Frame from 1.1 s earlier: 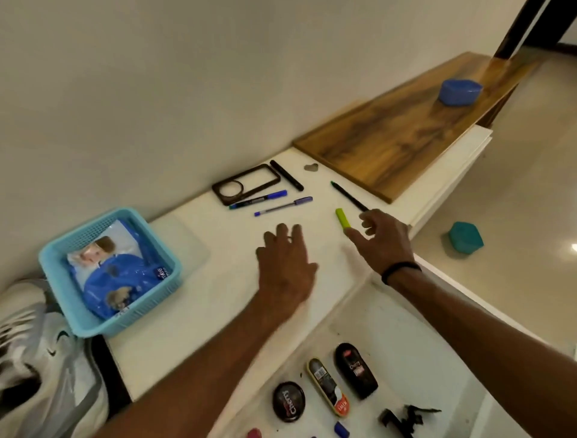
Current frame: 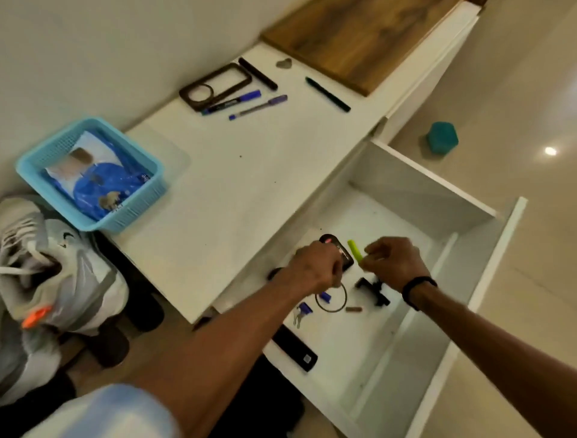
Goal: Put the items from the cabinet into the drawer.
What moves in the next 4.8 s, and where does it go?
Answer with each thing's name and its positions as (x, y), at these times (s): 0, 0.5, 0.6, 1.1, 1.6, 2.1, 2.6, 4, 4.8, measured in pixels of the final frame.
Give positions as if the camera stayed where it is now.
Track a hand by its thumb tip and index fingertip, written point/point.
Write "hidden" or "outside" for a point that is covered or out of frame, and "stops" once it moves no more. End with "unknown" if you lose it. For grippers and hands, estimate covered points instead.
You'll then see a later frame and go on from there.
lime green stick: (356, 253) (349, 325) (348, 325) hidden hidden hidden (350, 325) stops
thin metal ring: (331, 297) (330, 350) (332, 353) hidden hidden hidden hidden hidden (331, 345)
clear ballpoint pen with blue cap: (259, 107) (259, 107) (259, 107) (259, 107) (265, 105) (384, 200) (350, 234) (340, 227) (340, 227)
slim black pen: (328, 95) (328, 95) (328, 95) (328, 95) (327, 92) (393, 179) (365, 229) stops
marker with blue cap: (232, 102) (232, 102) (232, 102) (232, 102) (232, 102) (232, 102) (232, 102) (286, 106) (374, 265)
small flat metal piece: (284, 63) (284, 63) (284, 63) (284, 63) (284, 63) (284, 63) (284, 63) (310, 84) (400, 255)
left hand: (337, 281)/(336, 279) (323, 325)/(322, 319) (324, 327)/(322, 319) (326, 172)/(319, 172) (252, 106)/(252, 102) (343, 209)/(367, 192) (332, 230)/(339, 223) (275, 104)/(275, 102) (356, 267)/(363, 249)
right hand: (362, 266)/(365, 255) (357, 320)/(354, 317) (347, 317)/(350, 313) (351, 172)/(355, 172) (346, 107)/(349, 113) (406, 204)/(406, 202) (388, 236)/(385, 238) (318, 89)/(316, 77) (410, 256)/(408, 253)

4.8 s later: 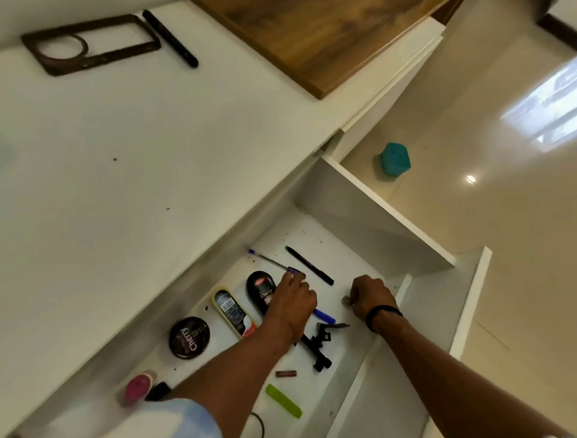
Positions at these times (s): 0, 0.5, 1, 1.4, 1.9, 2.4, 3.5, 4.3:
clear phone case with brown rim: (92, 43) (92, 43) (98, 35) (114, 20) (328, 193) (325, 244) (329, 265) (329, 265)
thick black marker: (170, 38) (170, 38) (167, 32) (210, 46) (370, 200) (358, 263) (395, 311) (395, 311)
white drawer: (316, 357) (316, 357) (316, 357) (316, 357) (316, 357) (316, 357) (316, 357) (278, 290)
left hand: (293, 317)/(303, 293) (324, 248)/(319, 245) (86, 75)/(48, 29) (114, 73)/(74, 64) (277, 222)/(300, 163) (297, 255)/(313, 222) outside outside/(222, 414)
right hand: (358, 302)/(356, 298) (335, 194)/(337, 184) (173, 56)/(180, 58) (243, 75)/(240, 67) (394, 228)/(399, 225) (388, 276)/(380, 275) (413, 434)/(444, 400) (270, 423)/(272, 436)

